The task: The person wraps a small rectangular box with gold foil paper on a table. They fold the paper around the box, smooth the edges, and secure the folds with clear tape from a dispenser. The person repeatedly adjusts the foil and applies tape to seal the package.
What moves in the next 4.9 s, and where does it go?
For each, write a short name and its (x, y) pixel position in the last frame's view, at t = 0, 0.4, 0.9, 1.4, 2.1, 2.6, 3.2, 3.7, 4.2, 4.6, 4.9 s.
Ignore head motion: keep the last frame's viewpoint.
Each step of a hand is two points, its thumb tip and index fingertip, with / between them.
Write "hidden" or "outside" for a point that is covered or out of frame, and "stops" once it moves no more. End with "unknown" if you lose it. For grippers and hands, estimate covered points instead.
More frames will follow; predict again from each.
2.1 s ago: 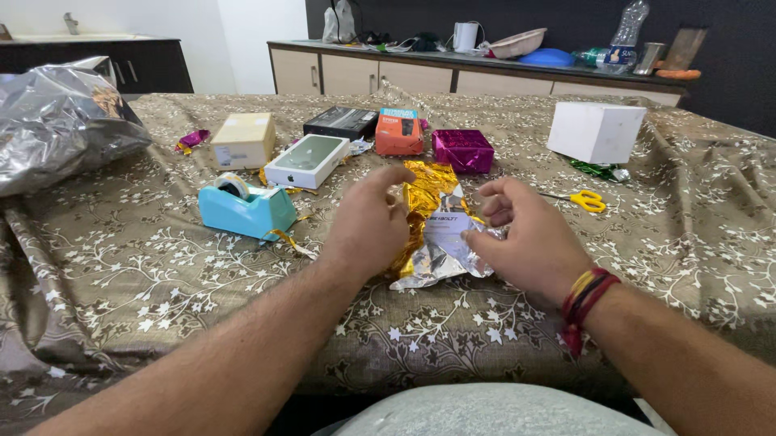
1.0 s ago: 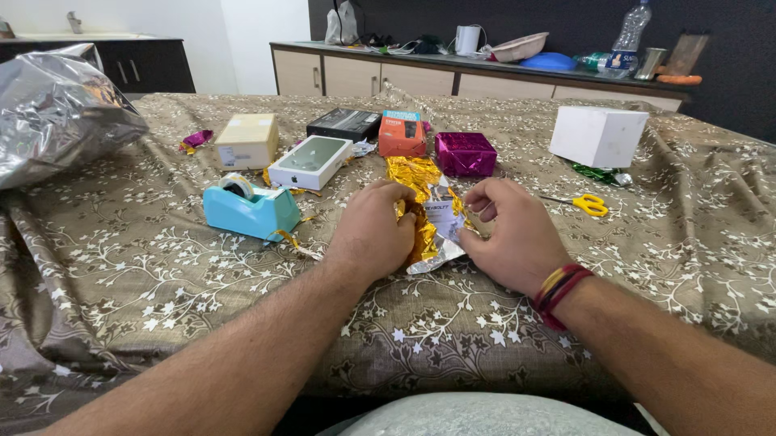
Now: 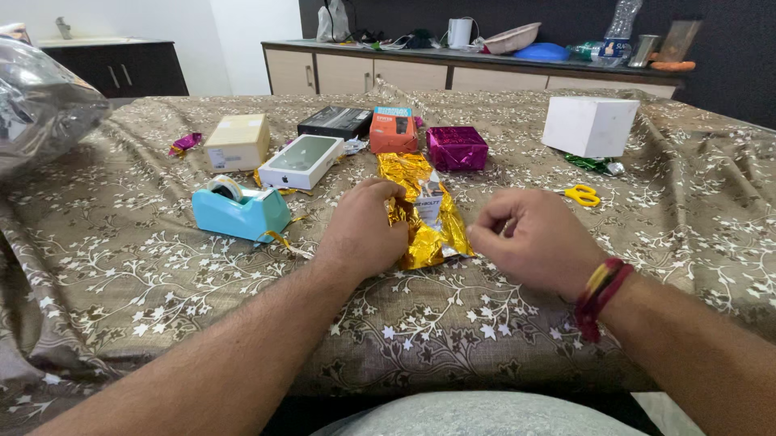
small box in gold foil wrapping paper: (427, 213) (422, 215) (352, 188) (352, 188) (352, 188) (352, 188) (352, 188) (400, 211) (405, 216) (404, 216) (397, 210)
piece of clear tape: hidden hidden hidden hidden (274, 197) (283, 214) (457, 159) (441, 154) (453, 148) (452, 146) (444, 147)
left hand: (401, 225)/(398, 197) (394, 200)/(395, 163) (222, 167)/(217, 158) (226, 176)/(234, 178) (232, 181)/(233, 181) (260, 196)/(230, 180) (335, 187)/(345, 165) (358, 216)/(375, 170) (381, 224)/(391, 195) (384, 225)/(386, 199) (373, 218)/(385, 201)
right hand: (472, 236)/(480, 240) (457, 208)/(456, 201) (333, 177)/(329, 171) (256, 186)/(257, 199) (284, 195)/(287, 193) (289, 229)/(299, 233) (467, 191)/(457, 165) (458, 213)/(444, 167) (448, 208)/(451, 161) (444, 218)/(448, 156) (432, 224)/(445, 153)

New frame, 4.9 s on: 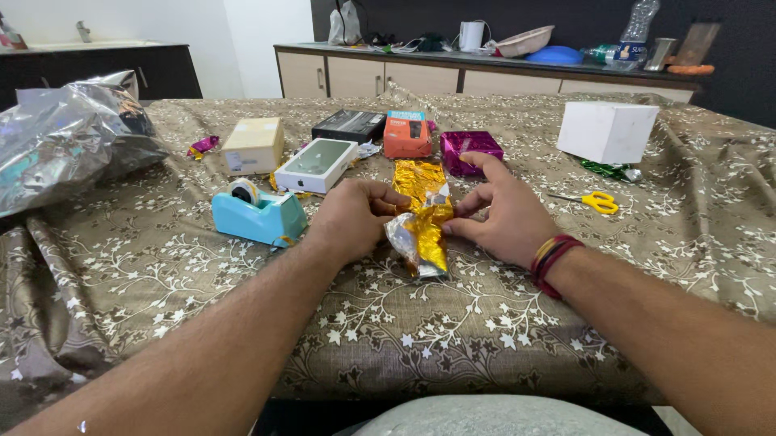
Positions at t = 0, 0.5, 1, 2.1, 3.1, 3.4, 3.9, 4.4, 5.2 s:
small box in gold foil wrapping paper: (422, 218) (419, 219) (421, 222) (425, 234) (419, 225) stops
piece of clear tape: (464, 154) (471, 144) (430, 184) (407, 198) (415, 188) (407, 208) (404, 213) (406, 213) hidden
left hand: (392, 224)/(404, 207) (400, 230)/(404, 207) (396, 233)/(402, 208) (407, 233)/(396, 204) (404, 226)/(400, 209) (402, 225)/(401, 210) (396, 224)/(400, 210) (403, 223)/(400, 209) (394, 223)/(397, 205)
right hand: (452, 231)/(464, 160) (453, 218)/(468, 156) (450, 244)/(429, 184) (407, 206)/(407, 184) (420, 189)/(417, 191) (410, 207)/(410, 207) (414, 216)/(430, 203) (413, 214)/(437, 199) (449, 198)/(454, 194)

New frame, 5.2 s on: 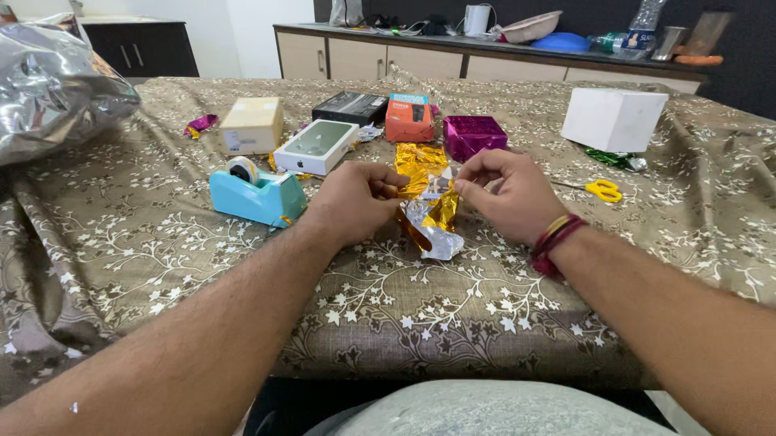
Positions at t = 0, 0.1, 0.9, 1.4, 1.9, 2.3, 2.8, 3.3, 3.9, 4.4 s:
small box in gold foil wrapping paper: (427, 201) (428, 202) (432, 202) (425, 204) (421, 193) (423, 191) (420, 185) (428, 184) stops
left hand: (398, 206)/(402, 187) (400, 204)/(401, 188) (409, 208)/(403, 188) (413, 218)/(400, 193) (410, 216)/(402, 192) (411, 216)/(401, 194) (401, 215)/(402, 193) (420, 206)/(405, 193) (417, 192)/(406, 191) (417, 193)/(403, 192)
right hand: (455, 180)/(461, 176) (455, 184)/(458, 177) (456, 219)/(455, 180) (431, 208)/(435, 183) (422, 225)/(424, 219) (431, 256)/(427, 241) (435, 174)/(433, 168) (462, 207)/(477, 165) (455, 208)/(461, 200) (451, 225)/(465, 207)

